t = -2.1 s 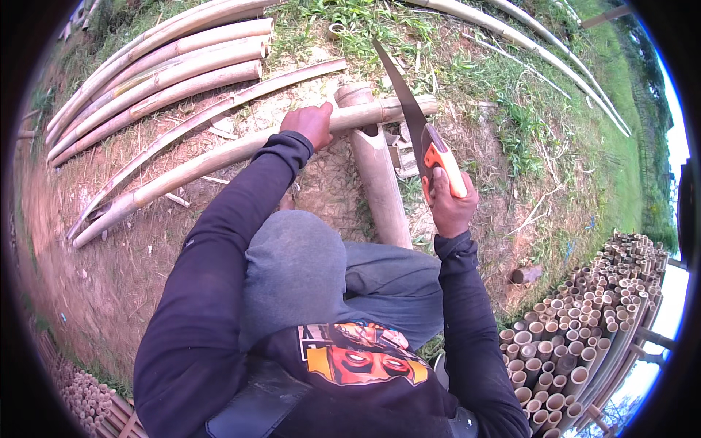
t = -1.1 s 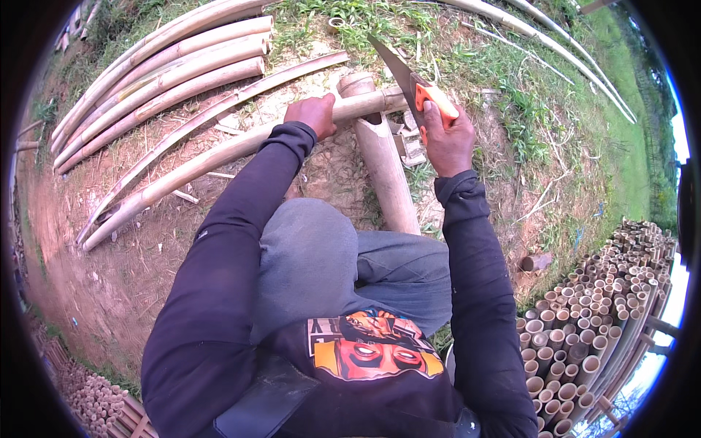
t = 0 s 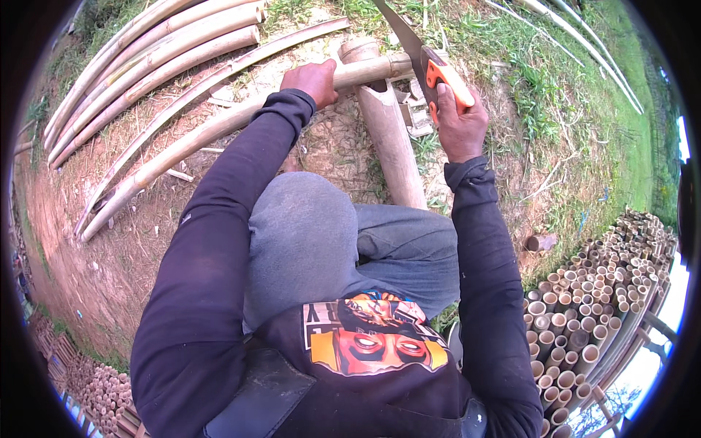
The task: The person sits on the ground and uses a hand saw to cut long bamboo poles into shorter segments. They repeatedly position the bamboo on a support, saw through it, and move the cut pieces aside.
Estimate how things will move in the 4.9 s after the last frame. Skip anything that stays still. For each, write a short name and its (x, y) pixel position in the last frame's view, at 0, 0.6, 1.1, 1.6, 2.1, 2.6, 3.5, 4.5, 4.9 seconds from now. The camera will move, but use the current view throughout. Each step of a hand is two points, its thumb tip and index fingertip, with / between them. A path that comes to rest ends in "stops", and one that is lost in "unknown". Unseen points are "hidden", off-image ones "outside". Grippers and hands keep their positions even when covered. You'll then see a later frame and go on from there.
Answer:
hand saw with orange handle: (421, 58) (422, 60) (416, 53) (419, 61) (422, 74) (428, 96) (446, 143) (435, 108) (418, 61)
right hand: (444, 102)/(448, 99) (445, 110)/(448, 108) (439, 91)/(444, 89) (445, 106)/(447, 106) (448, 128)/(450, 126) (452, 155)/(456, 147) (463, 206)/(466, 198) (450, 167)/(454, 163) (431, 107)/(436, 108)

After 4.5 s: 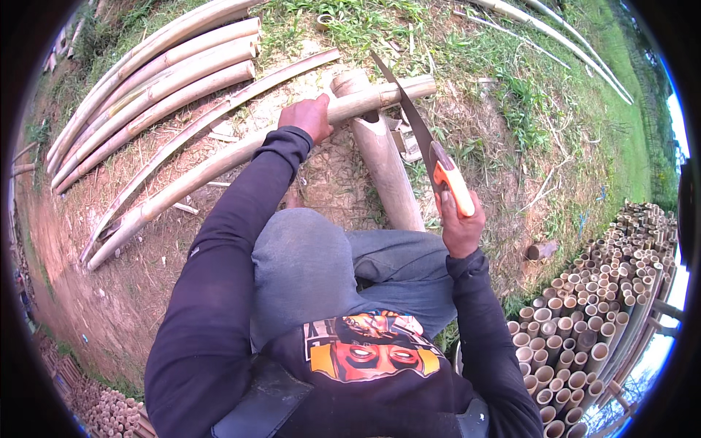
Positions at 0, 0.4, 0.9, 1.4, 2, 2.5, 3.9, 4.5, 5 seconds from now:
hand saw with orange handle: (423, 138) (402, 92) (401, 87) (472, 149) (470, 176) stops
medium-length bamboo pole: (239, 153) (238, 152) (234, 155) (223, 158) (216, 177) (226, 171) (199, 143) (148, 66) (148, 66)
left hand: (327, 127)/(321, 107) (327, 127)/(320, 107) (326, 127)/(319, 108) (325, 129)/(317, 106) (335, 132)/(330, 109) (335, 131)/(327, 111) (137, 166)/(147, 169) (202, 184)/(208, 185) (246, 158)/(243, 153)
right hand: (443, 190)/(447, 186) (421, 134)/(426, 133) (419, 122)/(422, 121) (445, 200)/(459, 178) (403, 149)/(401, 129) (443, 214)/(442, 195) (418, 82)/(424, 93) (300, 206)/(296, 193) (431, 177)/(439, 173)

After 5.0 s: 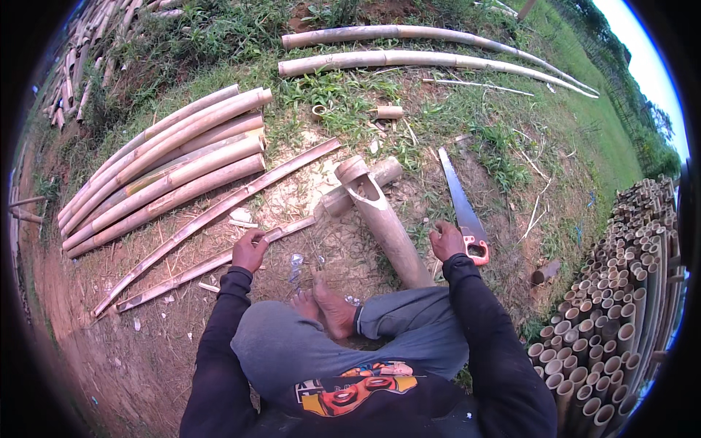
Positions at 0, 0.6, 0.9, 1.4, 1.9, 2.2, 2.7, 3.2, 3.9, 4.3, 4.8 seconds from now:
hand saw with orange handle: (464, 214) (463, 216) (458, 199) (288, 95) (306, 89) (366, 165) (367, 182) (362, 193) (417, 275) (519, 317) (493, 304)
long thick bamboo pole: (438, 60) (438, 60) (438, 60) (438, 60) (438, 60) (403, 106) (415, 102) (428, 105) (507, 107) (521, 161) (372, 203)
left hand: (266, 242)/(262, 238) (277, 272)/(274, 267) (282, 273)/(278, 268) (299, 275)/(288, 269) (300, 274)/(289, 270) (299, 268)/(287, 268) (293, 137)/(285, 135) (334, 139)/(313, 131) (330, 151)/(320, 118) (254, 225)/(242, 182) (122, 333)/(107, 308)
right hand: (430, 236)/(437, 231) (458, 254)/(474, 248) (457, 221)/(456, 226) (306, 114)/(315, 103) (329, 111)/(336, 100) (406, 203)/(406, 181) (397, 237)/(400, 219) (385, 260)/(384, 238) (448, 318)/(450, 314) (514, 343)/(522, 338) (473, 340)/(484, 339)

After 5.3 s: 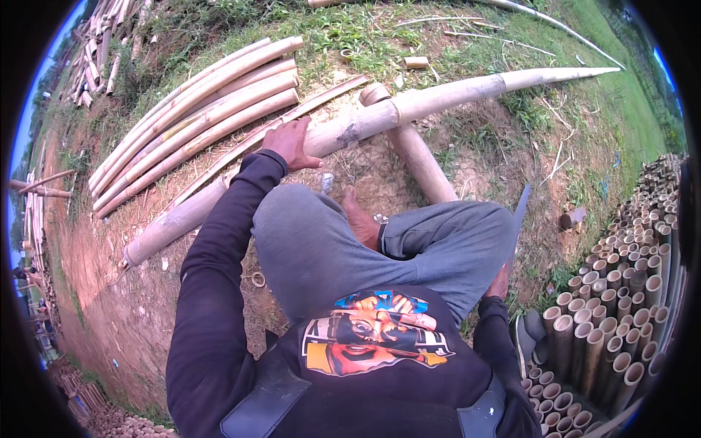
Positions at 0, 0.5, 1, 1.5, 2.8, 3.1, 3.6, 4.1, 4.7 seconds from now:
hand saw with orange handle: (516, 228) (512, 236) (525, 203) (539, 204) (525, 198) stops
long thick bamboo pole: (383, 115) (408, 91) (334, 131) (274, 159) stops
long split bamboo strip: (250, 140) (250, 140) (250, 140) (250, 140) (250, 140) (250, 140) (224, 154) (194, 225) (146, 299)
shorter split bamboo strip: hidden hidden hidden (266, 266) (228, 243) (236, 200) (215, 215) (196, 229) (196, 229)
left hand: (316, 160)/(306, 121) (240, 172)/(236, 128) (153, 246)/(138, 224) (250, 211)/(242, 202) (243, 234)/(245, 224) (262, 185)/(250, 168) (246, 174)/(234, 157) (208, 228)/(205, 226) (206, 247)/(206, 241)
right hand: (492, 268)/(493, 266) (490, 270)/(491, 267) (499, 264)/(502, 261) (535, 209)/(536, 208) (401, 206)/(405, 194) (406, 212)/(412, 202) (407, 225)/(414, 216) (390, 203)/(383, 187) (378, 201)/(358, 177)

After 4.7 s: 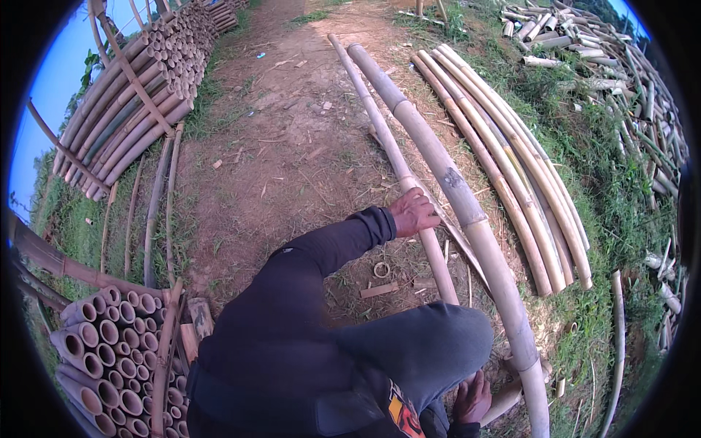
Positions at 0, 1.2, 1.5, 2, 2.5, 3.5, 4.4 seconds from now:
hand saw with orange handle: outside outside outside outside outside (527, 424) (531, 411)
long split bamboo strip: (403, 175) (502, 247) (529, 291) (532, 317) (537, 332) (541, 340) (548, 357)
left hand: (423, 221)/(430, 223) (496, 284)/(510, 262) (512, 309)/(525, 300) (520, 327)/(531, 316) (525, 347)/(536, 336) stops
right hand: (458, 389)/(480, 371) (526, 370)/(542, 360) (525, 362)/(541, 355) outside outside outside (500, 436)/(513, 435)

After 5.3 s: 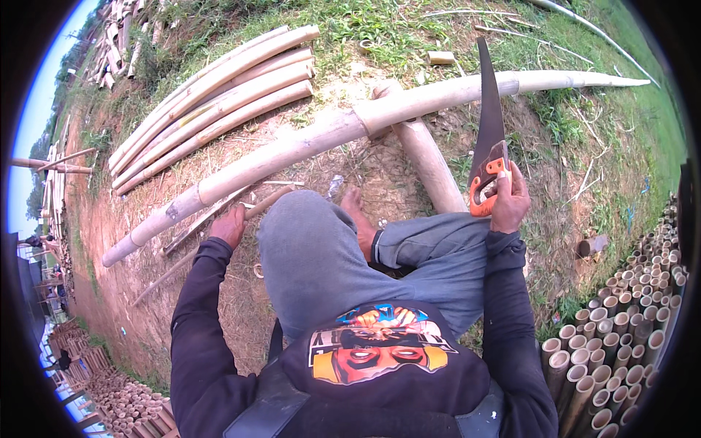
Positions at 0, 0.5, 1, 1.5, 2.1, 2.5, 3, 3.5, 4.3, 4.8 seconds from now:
hand saw with orange handle: (490, 137) (483, 134) (465, 147) (372, 145) (377, 146) (392, 167) (399, 166) (395, 157) (353, 114) (347, 102)
long thick bamboo pole: (356, 123) (360, 122) (336, 125) (337, 129) (333, 131) stops
long split bamboo strip: (208, 243) (179, 262) stops
left hand: (246, 226)/(241, 206) (316, 161)/(311, 129) (276, 172)/(274, 138) (283, 173)/(273, 143) stops
right hand: (500, 173)/(506, 161) (487, 195)/(510, 168) (479, 195)/(492, 177) (416, 198)/(427, 178) (418, 201)/(431, 181) (430, 228)/(442, 206) (432, 231)/(443, 211) (428, 221)/(437, 199) (404, 140)/(412, 135) (397, 124)/(404, 120)

